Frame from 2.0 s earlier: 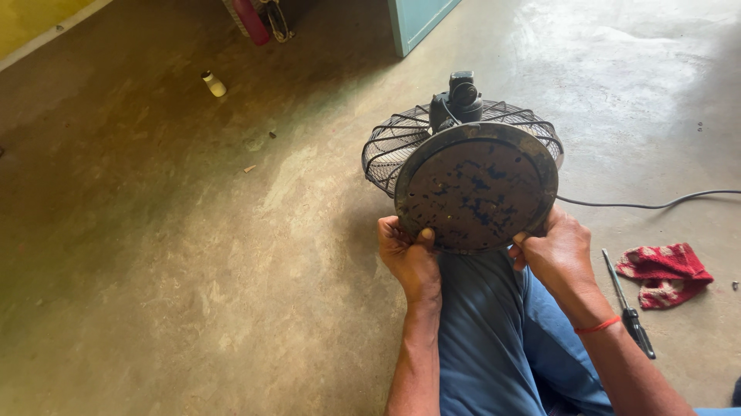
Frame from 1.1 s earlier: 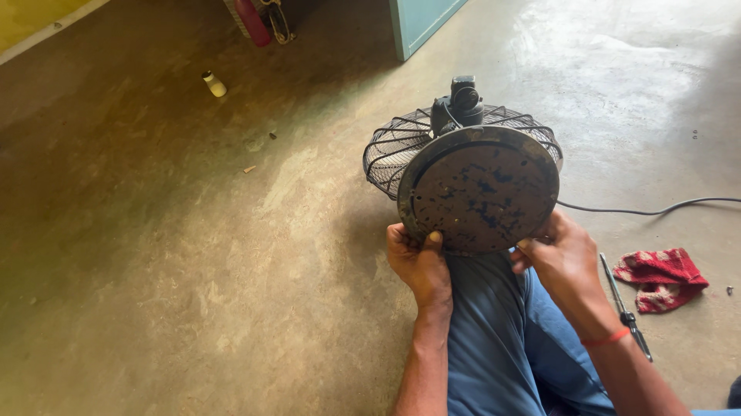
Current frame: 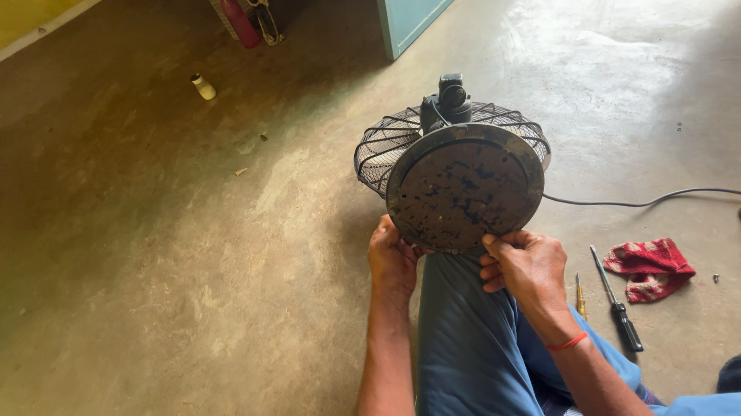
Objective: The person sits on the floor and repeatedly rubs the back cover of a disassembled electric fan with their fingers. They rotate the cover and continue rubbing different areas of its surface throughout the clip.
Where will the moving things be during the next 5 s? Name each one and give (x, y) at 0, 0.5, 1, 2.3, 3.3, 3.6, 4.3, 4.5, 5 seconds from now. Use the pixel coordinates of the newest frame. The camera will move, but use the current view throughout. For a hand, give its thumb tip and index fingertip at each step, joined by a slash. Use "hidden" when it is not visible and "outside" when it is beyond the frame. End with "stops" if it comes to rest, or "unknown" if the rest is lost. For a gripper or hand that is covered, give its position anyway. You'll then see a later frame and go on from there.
left hand: (396, 219)/(403, 215) (404, 222)/(420, 199) (411, 229)/(425, 200) (383, 202)/(409, 206) (400, 208)/(391, 182) (411, 219)/(405, 175) (395, 206)/(385, 192) (388, 219)/(390, 204) (383, 208)/(391, 191)
right hand: (488, 238)/(489, 248) (488, 238)/(488, 247) (492, 238)/(492, 247) (491, 238)/(489, 244) (493, 243)/(489, 245) (490, 246)/(487, 245) (501, 238)/(496, 242) (502, 234)/(496, 239) (507, 230)/(503, 232)

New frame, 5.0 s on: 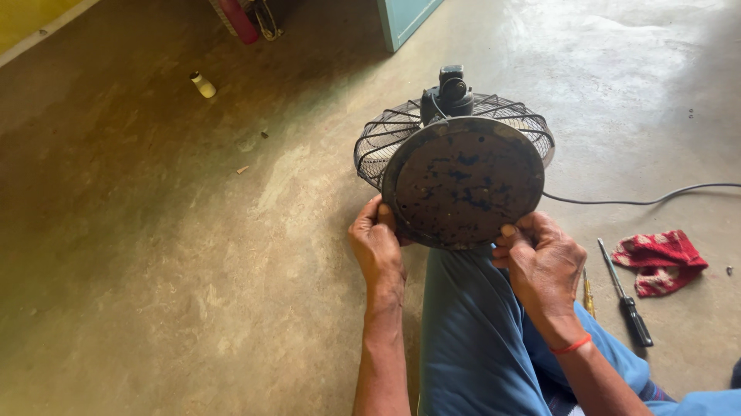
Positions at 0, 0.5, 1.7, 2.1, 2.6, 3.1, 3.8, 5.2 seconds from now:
round rusty metal cover plate: (468, 183) (477, 179) (480, 179) (482, 177) (478, 183) (477, 186) stops
left hand: (382, 204)/(389, 186) (387, 204)/(393, 201) (385, 204)/(390, 199) (387, 200)/(392, 198) (388, 199)/(391, 200) (404, 210)/(414, 200) (426, 222)/(434, 221) (396, 215)/(391, 192)
right hand: (509, 225)/(505, 226) (515, 220)/(511, 221) (530, 208)/(527, 206) (531, 209)/(529, 206) (527, 215)/(523, 214) stops

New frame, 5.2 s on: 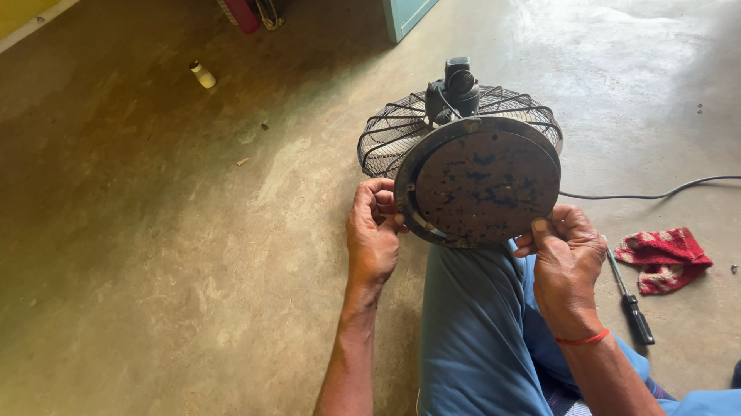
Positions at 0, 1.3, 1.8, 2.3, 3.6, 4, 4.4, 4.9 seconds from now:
left hand: (403, 213)/(398, 189) (408, 214)/(402, 194) (406, 213)/(402, 195) (403, 213)/(400, 191) (409, 210)/(401, 192) (408, 211)/(399, 194) (414, 217)/(405, 197) (419, 226)/(416, 220)
right hand: (536, 219)/(533, 214) (517, 232)/(518, 227) (524, 230)/(525, 227) (539, 218)/(537, 214) (553, 208)/(544, 201) (547, 211)/(542, 210) (530, 231)/(531, 229) (520, 235)/(523, 232)

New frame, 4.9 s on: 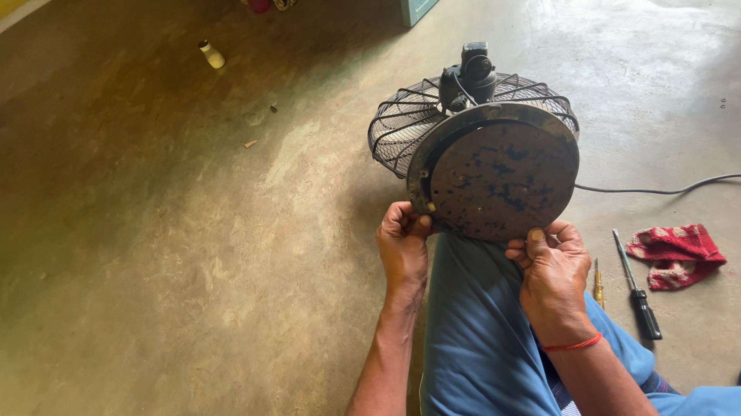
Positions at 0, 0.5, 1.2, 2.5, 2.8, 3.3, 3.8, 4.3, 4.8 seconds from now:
left hand: (430, 214)/(427, 208) (422, 200)/(440, 194) (425, 220)/(444, 196) (435, 216)/(419, 200) (437, 218)/(420, 202) (431, 215)/(417, 200) (444, 221)/(423, 202) (444, 222)/(429, 206) (433, 211)/(421, 202)
right hand: (532, 227)/(536, 225) (527, 230)/(528, 228) (529, 230)/(532, 229) (521, 231)/(525, 220) (518, 229)/(525, 218) (522, 233)/(517, 221) stops

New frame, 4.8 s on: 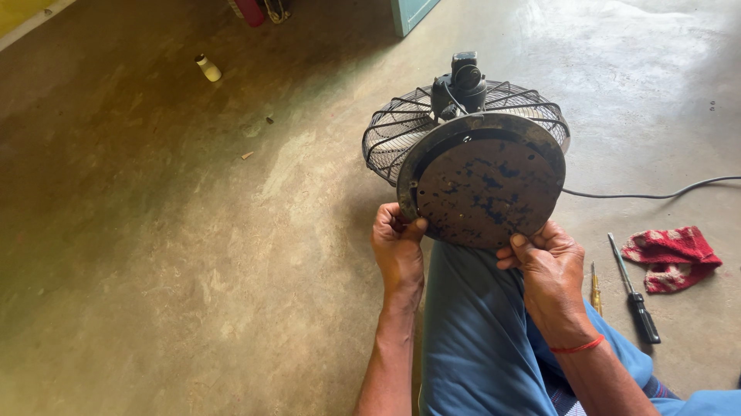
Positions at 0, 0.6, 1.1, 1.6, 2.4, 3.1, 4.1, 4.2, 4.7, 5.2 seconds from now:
left hand: (427, 218)/(415, 210) (424, 206)/(407, 196) (418, 204)/(405, 194) (400, 207)/(417, 203) (430, 203)/(435, 190) (415, 225)/(404, 214) (424, 227)/(419, 207) (427, 225)/(422, 207) (419, 222)/(412, 208) (423, 211)/(405, 203)
right hand: (515, 235)/(511, 221) (516, 230)/(512, 218) (522, 229)/(516, 227) (521, 221)/(516, 218) (521, 223)/(518, 215) (524, 229)/(515, 214) (525, 239)/(515, 226) (527, 238)/(516, 227) (518, 230)/(509, 226) (518, 226)/(511, 224)

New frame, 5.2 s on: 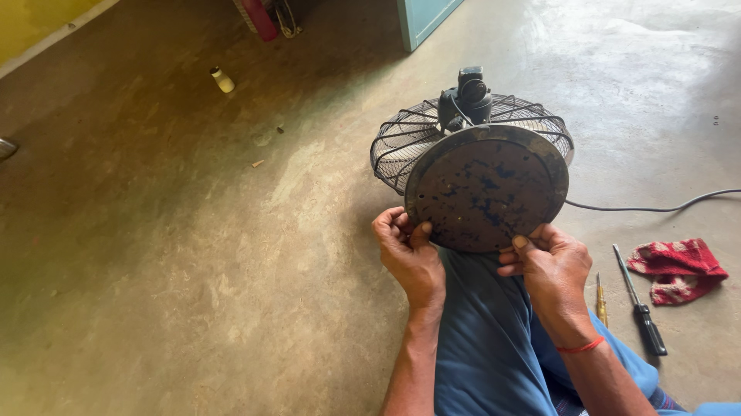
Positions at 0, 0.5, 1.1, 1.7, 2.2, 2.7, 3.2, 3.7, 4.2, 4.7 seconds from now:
left hand: (425, 219)/(407, 211) (436, 224)/(419, 210) (436, 224)/(420, 211) (440, 226)/(424, 213) (440, 232)/(419, 209) (441, 229)/(416, 206) (445, 222)/(417, 207) (439, 224)/(411, 212) (439, 224)/(414, 213) (432, 233)/(413, 213)
right hand: (518, 235)/(511, 232) (519, 233)/(512, 228) (519, 236)/(519, 227) (520, 233)/(526, 225) (521, 229)/(535, 222) (523, 226)/(536, 218) (522, 230)/(536, 220) (530, 247)/(524, 233) (533, 237)/(528, 231) (546, 193)/(543, 176)

